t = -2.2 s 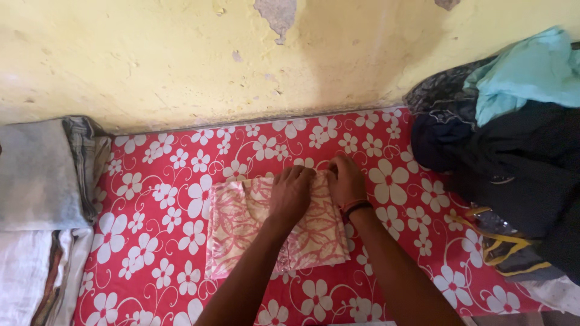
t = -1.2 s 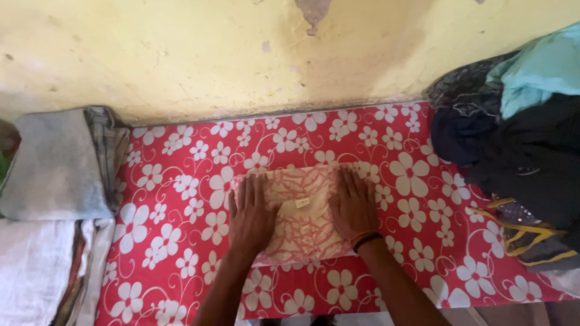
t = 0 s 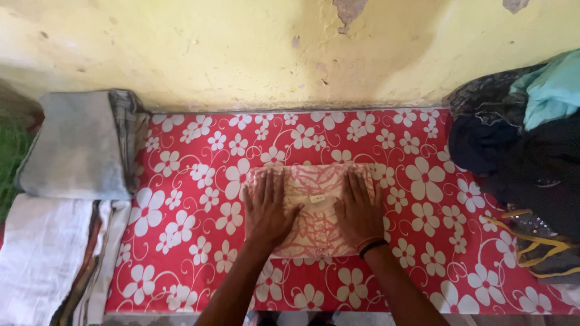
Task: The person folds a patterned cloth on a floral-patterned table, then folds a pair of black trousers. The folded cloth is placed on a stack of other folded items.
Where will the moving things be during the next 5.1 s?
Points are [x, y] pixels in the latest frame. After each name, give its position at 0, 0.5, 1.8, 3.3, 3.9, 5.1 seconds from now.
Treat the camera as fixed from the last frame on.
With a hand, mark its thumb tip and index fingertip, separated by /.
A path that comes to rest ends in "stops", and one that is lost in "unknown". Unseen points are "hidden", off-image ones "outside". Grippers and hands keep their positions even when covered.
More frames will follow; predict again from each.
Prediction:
pink and white leaf-patterned cloth top: [314, 212] [314, 212] [312, 215] [323, 205] [318, 206] [324, 198]
left hand: [303, 204]/[280, 173] [290, 210]/[270, 182] [265, 207]/[264, 205] [264, 207]/[278, 191] [289, 196]/[267, 167] [278, 258]/[281, 253]
right hand: [337, 198]/[348, 171] [333, 211]/[343, 182] [369, 198]/[375, 196] [378, 194]/[367, 183] [359, 191]/[373, 164] [391, 246]/[372, 221]

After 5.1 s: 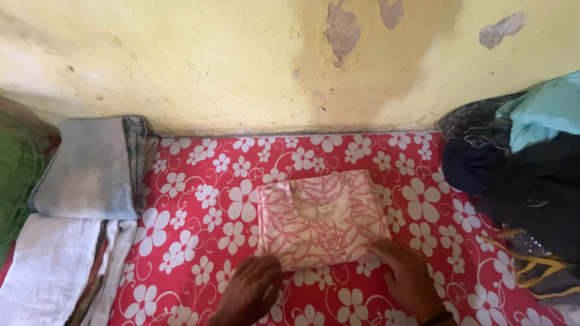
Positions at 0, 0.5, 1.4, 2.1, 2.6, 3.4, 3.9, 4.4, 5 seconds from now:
pink and white leaf-patterned cloth top: [322, 220] [318, 221] [311, 220] stops
left hand: [276, 279]/[279, 274] [258, 190]/[258, 185] [258, 189]/[256, 185] [254, 192]/[259, 189] [256, 186]/[259, 185] [257, 188]/[257, 185] [264, 189]/[263, 187] [261, 187]/[264, 187] [259, 194]/[263, 189]
right hand: [387, 268]/[368, 243] [287, 227]/[279, 223] [256, 218]/[265, 221] [261, 217]/[269, 223] [258, 217]/[264, 223] [260, 217]/[265, 220] [265, 217]/[267, 215] [265, 218]/[267, 219] [262, 218]/[268, 220]

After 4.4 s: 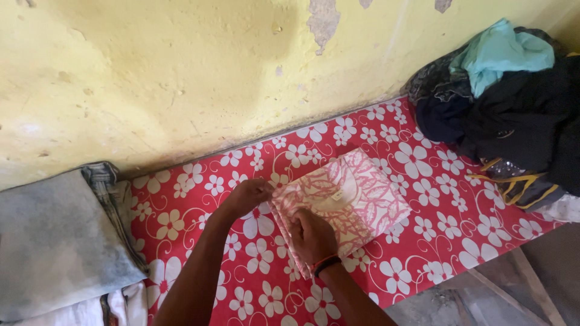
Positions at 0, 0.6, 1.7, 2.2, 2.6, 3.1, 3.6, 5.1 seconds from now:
left hand: [270, 194]/[272, 192] [273, 201]/[274, 195] [270, 198]/[266, 191] [269, 195]/[272, 191] [269, 196]/[271, 192] [270, 188]/[275, 183] [302, 209]/[291, 184] [335, 206]/[302, 182]
right hand: [294, 222]/[296, 222] [292, 222]/[298, 223] [295, 221]/[298, 222] [296, 222]/[298, 223] [297, 220]/[298, 222] [294, 220]/[296, 219] [300, 236]/[299, 227] [351, 198]/[355, 168]

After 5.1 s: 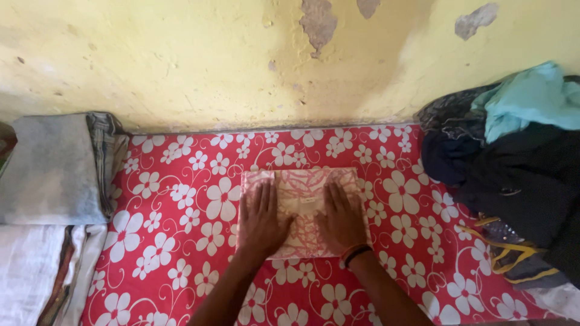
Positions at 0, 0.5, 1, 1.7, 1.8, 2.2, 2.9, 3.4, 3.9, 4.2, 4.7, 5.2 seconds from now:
pink and white leaf-patterned cloth top: [303, 212] [303, 215] [305, 220] [304, 219] [304, 218] [304, 220] [309, 186] [310, 220] [306, 221] [306, 221] [308, 226] [307, 167]
left hand: [294, 213]/[270, 181] [256, 211]/[238, 189] [254, 213]/[247, 218] [252, 215]/[254, 204] [253, 217]/[254, 202] [256, 223]/[260, 207] [247, 198]/[253, 187] [229, 219]/[245, 215] [289, 210]/[267, 184] [274, 207]/[249, 182] [259, 194]/[255, 185] [246, 155]/[247, 143]
right hand: [316, 211]/[329, 183] [354, 205]/[358, 182] [352, 208]/[357, 208] [354, 210]/[348, 205] [351, 210]/[348, 206] [350, 216]/[347, 207] [370, 193]/[368, 181] [380, 208]/[373, 208] [333, 203]/[342, 177] [344, 201]/[355, 178] [341, 193]/[339, 177] [368, 162]/[366, 145]

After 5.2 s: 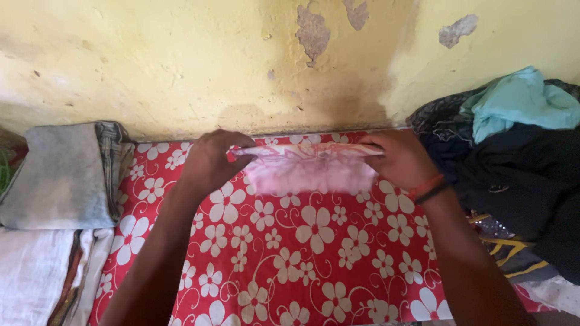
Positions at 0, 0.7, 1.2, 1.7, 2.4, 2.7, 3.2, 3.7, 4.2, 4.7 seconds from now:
pink and white leaf-patterned cloth top: [308, 167] [312, 202] [309, 210] [312, 210] [312, 210] [312, 210] [311, 214] [314, 217] [285, 218] [164, 224]
left hand: [250, 157]/[250, 146] [260, 243]/[262, 235] [245, 250]/[254, 242] [299, 208]/[278, 179] [296, 199]/[273, 170] [278, 195]/[272, 177] [262, 210]/[254, 207] [264, 216]/[260, 209] [230, 220]/[236, 214] [104, 256]/[112, 241]
right hand: [367, 161]/[364, 145] [360, 238]/[358, 230] [365, 244]/[359, 237] [334, 200]/[348, 174] [336, 194]/[346, 169] [352, 189]/[360, 168] [363, 205]/[370, 207] [365, 207]/[365, 205] [336, 204]/[333, 193] [218, 185]/[216, 177]

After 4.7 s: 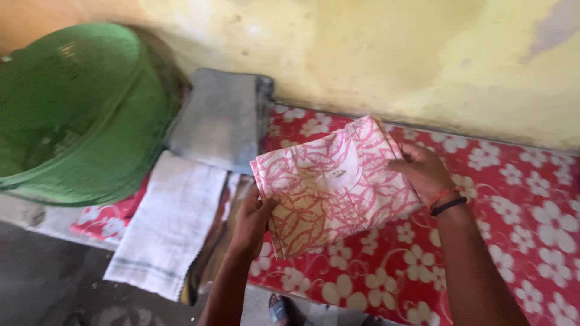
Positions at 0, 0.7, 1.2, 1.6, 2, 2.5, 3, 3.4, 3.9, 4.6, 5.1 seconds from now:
pink and white leaf-patterned cloth top: [333, 186] [197, 201] [177, 211] [187, 212] [184, 218] [183, 216] [184, 213] [185, 210] [199, 189] stops
left hand: [276, 197]/[279, 186] [136, 238]/[135, 222] [127, 265]/[122, 253] [143, 265]/[140, 256] [144, 269]/[140, 258] [148, 262]/[136, 246] [155, 251]/[143, 239] [135, 249]/[103, 235] [291, 202]/[284, 174] [329, 206]/[321, 177] [324, 209]/[319, 182]
right hand: [388, 164]/[383, 156] [229, 151]/[225, 145] [197, 155]/[193, 150] [202, 160]/[201, 155] [206, 160]/[204, 152] [213, 158]/[217, 147] [212, 149]/[214, 140] [249, 152]/[250, 144] [402, 191]/[407, 183] [514, 262]/[523, 249] [502, 278]/[520, 261]

